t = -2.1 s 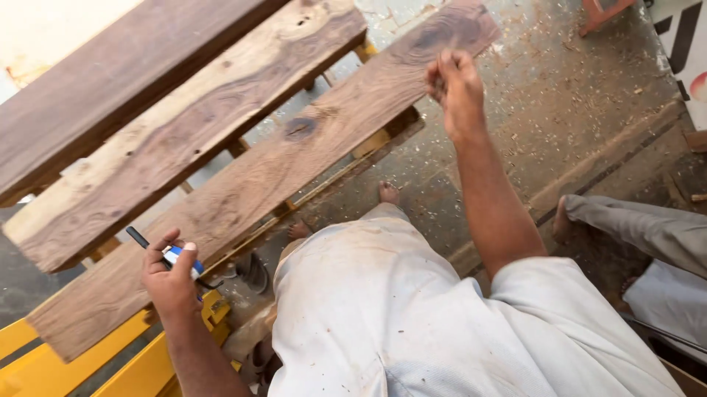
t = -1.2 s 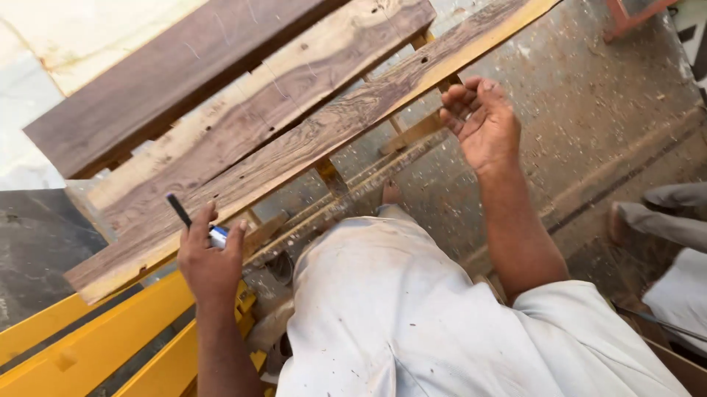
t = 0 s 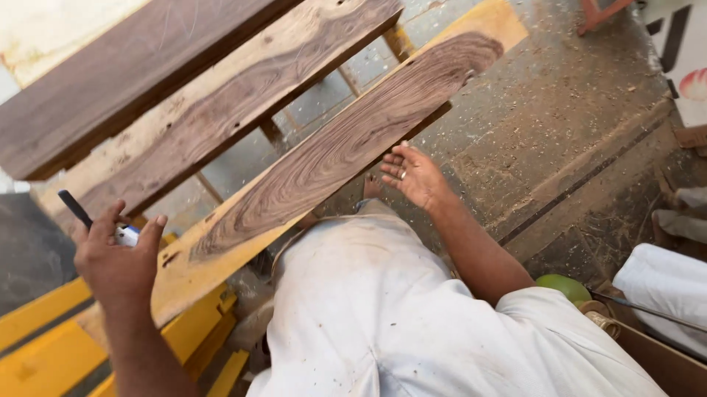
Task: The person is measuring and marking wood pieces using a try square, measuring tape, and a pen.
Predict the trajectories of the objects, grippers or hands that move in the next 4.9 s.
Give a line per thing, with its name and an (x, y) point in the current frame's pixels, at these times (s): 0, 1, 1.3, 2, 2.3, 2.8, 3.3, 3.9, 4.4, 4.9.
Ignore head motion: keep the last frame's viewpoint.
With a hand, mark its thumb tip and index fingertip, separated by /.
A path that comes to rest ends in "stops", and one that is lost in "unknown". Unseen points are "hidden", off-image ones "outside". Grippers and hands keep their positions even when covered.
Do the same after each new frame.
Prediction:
long knotted wooden plank with one yellowish face: (315, 168) (283, 200) (306, 181) (327, 170) (336, 152) (333, 147) (324, 136) (300, 156) (285, 132) (288, 131)
blue and white tape measure: (128, 235) (225, 309) (224, 305) (217, 308) (218, 306) (215, 308) (205, 287) (226, 255) (197, 263) (151, 307)
left hand: (164, 219)/(124, 206) (191, 305)/(194, 302) (198, 299)/(202, 293) (176, 296)/(187, 295) (175, 301)/(188, 293) (172, 298)/(187, 300) (167, 273)/(172, 277) (187, 256)/(199, 249) (165, 250)/(144, 269) (112, 302)/(130, 298)
right hand: (400, 146)/(396, 152) (362, 178)/(354, 162) (381, 171)/(372, 159) (460, 90)/(471, 67) (509, 44)/(522, 51) (507, 34)/(492, 36) (535, 40)/(499, 54) (517, 33)/(473, 36) (501, 21)/(484, 37) (476, 17)/(452, 28)

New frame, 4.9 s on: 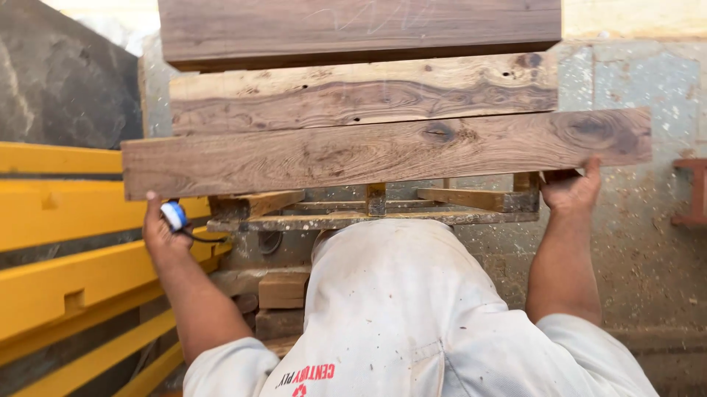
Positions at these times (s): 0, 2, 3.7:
long knotted wooden plank with one yellowish face: (387, 152) (399, 170) (390, 173)
blue and white tape measure: (173, 215) (354, 166) hidden
left hand: (149, 191)/(163, 197) (374, 181)/(378, 158) (390, 246)/(381, 239)
right hand: (599, 159)/(568, 154) (453, 285)/(465, 283) (442, 272)/(447, 246)

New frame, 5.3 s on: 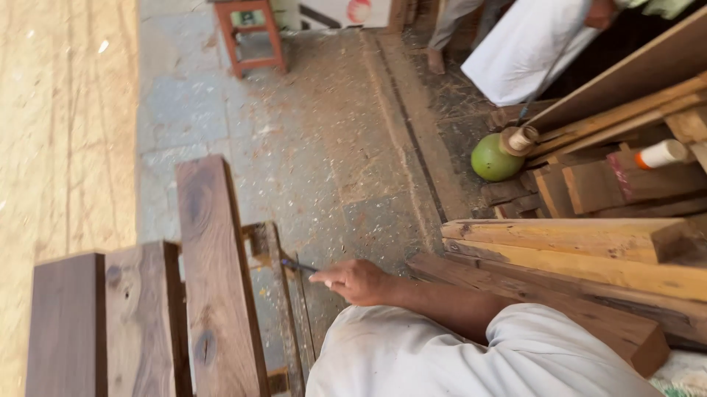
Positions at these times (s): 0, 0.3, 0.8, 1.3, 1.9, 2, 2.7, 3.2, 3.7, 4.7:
black pen with blue end: (302, 268) (322, 277) (326, 254) (277, 375) (228, 164) (228, 193) (231, 264) (249, 364) outside outside
left hand: (263, 369)/(232, 367) outside outside outside outside outside outside outside outside outside
right hand: (326, 287)/(313, 280) (322, 307)/(316, 278) (335, 241)/(314, 244) outside (211, 187)/(213, 170) (218, 218)/(211, 202) (239, 294)/(222, 280) (258, 389)/(250, 378) outside outside

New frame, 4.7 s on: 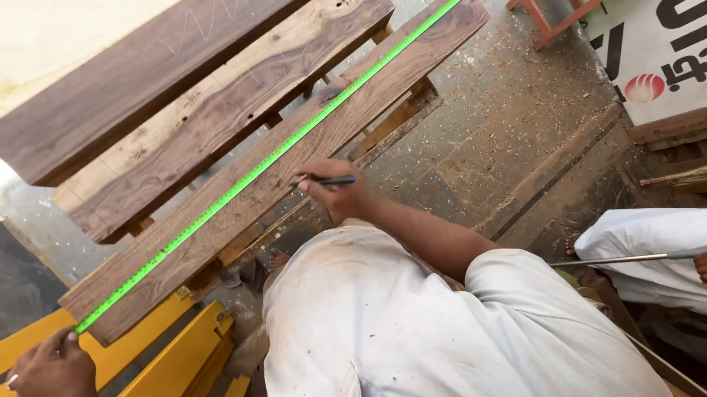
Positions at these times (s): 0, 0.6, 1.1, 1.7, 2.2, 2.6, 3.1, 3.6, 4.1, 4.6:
blue and white tape measure: (66, 337) (84, 318) (91, 316) (86, 312) (89, 312) (91, 311) (89, 308) (169, 230) (328, 180) (478, 130)
black pen with blue end: (326, 182) (232, 244) (199, 266) (144, 279) (132, 289) (135, 285) (181, 294) (309, 259) (415, 227) (498, 205)
left hand: (72, 350)/(68, 344) (89, 317)/(86, 314) (92, 316)/(92, 309) (84, 316)/(98, 295) (86, 315)/(99, 297) (88, 314)/(99, 297) (91, 310)/(98, 304) (177, 228)/(178, 225) (269, 143)/(321, 155) (396, 89)/(485, 99)
right hand: (305, 180)/(303, 173) (211, 259)/(207, 241) (175, 282)/(171, 264) (126, 296)/(119, 292) (114, 304)/(109, 297) (119, 303)/(115, 297) (169, 320)/(162, 317) (287, 272)/(282, 264) (404, 218)/(399, 209) (490, 200)/(490, 189)

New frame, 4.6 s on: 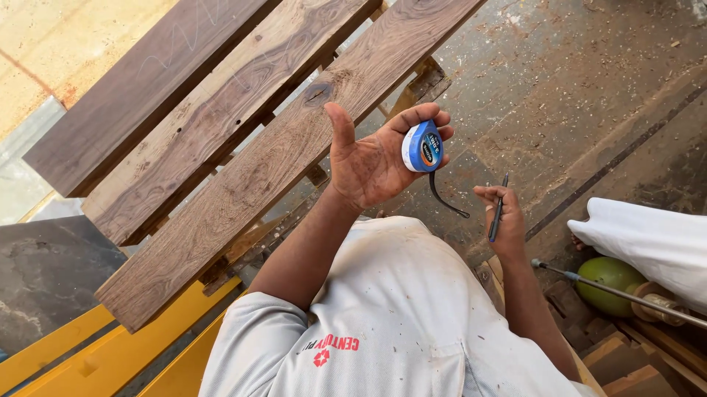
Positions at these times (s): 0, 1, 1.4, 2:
blue and white tape measure: (422, 148) (451, 68) (441, 68) (386, 134)
black pen with blue end: (498, 210) (477, 224) (469, 228) (469, 206)
left hand: (326, 109)/(427, 112) (382, 1)/(473, 34) (376, 2)/(464, 35) (379, 96)/(399, 113)
right hand: (489, 203)/(489, 192) (475, 220)/(474, 204) (467, 224)/(466, 212) (459, 190)/(463, 187)

